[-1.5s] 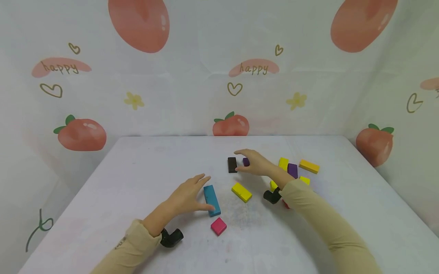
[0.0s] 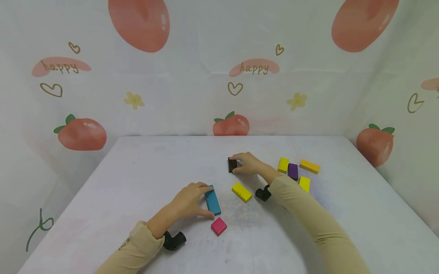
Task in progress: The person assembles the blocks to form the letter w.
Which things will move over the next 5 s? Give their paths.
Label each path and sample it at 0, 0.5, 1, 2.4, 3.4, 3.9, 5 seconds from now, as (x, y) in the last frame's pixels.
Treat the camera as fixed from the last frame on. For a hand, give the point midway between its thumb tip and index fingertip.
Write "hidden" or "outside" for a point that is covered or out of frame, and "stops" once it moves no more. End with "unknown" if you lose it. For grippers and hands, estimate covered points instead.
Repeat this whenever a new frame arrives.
blue long block: (213, 200) (209, 196) (198, 190) stops
dark brown block: (233, 164) (233, 165) (233, 165) (228, 161) (196, 166) (190, 167) (189, 170)
left hand: (212, 204) (207, 199) (195, 192) (192, 194) stops

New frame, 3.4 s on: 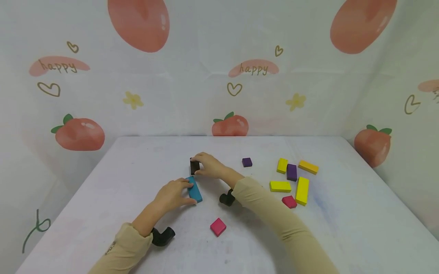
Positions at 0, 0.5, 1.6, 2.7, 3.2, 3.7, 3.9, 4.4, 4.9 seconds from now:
right hand: (190, 167) (184, 168) (183, 172) (207, 177) (215, 200) (216, 220) (216, 224) stops

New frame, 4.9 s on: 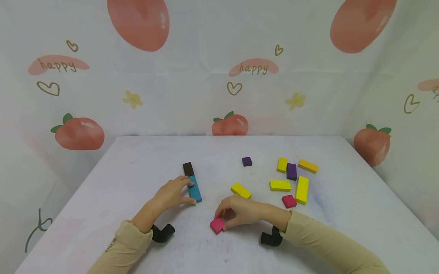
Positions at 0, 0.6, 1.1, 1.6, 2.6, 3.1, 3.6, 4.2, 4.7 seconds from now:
pink square block: (217, 225) (213, 209) (210, 201) (208, 202) stops
right hand: (217, 226) (213, 211) (210, 204) (208, 204) (206, 206) (211, 201) (231, 189) (237, 194) (237, 195)

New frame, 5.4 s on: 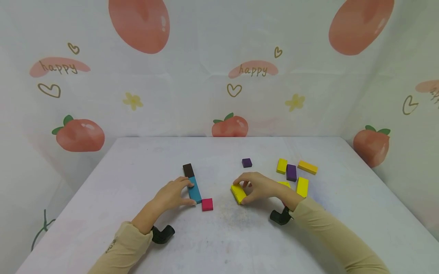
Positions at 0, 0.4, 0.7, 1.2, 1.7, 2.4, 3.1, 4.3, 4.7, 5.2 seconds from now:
yellow rectangular block: (238, 193) (233, 192) (230, 191) (225, 189) (222, 189) (220, 190) stops
right hand: (235, 195) (230, 193) (226, 192) (221, 191) (217, 191) stops

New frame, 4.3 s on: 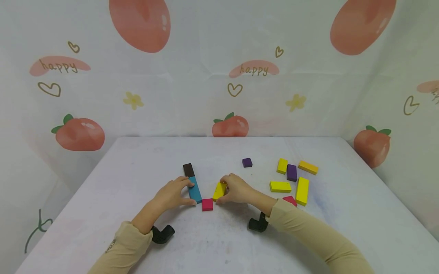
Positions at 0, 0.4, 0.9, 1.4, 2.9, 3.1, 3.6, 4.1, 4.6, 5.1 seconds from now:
yellow rectangular block: (281, 186) (281, 186) (281, 186) (281, 186) (278, 186) (277, 185) (271, 184) (261, 180) (254, 177) (247, 175)
right hand: (216, 194) (216, 193) (215, 193) (236, 182) (274, 189) (273, 189) (267, 185) (258, 181) (250, 178) (242, 176)

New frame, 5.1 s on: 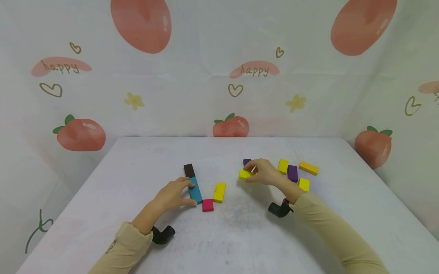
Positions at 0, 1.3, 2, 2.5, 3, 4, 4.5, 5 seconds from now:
yellow rectangular block: (247, 176) (231, 174) (226, 172) (225, 173) stops
right hand: (243, 177) (225, 172) (221, 169) (219, 169) (218, 170) (220, 169) (221, 173) (221, 174)

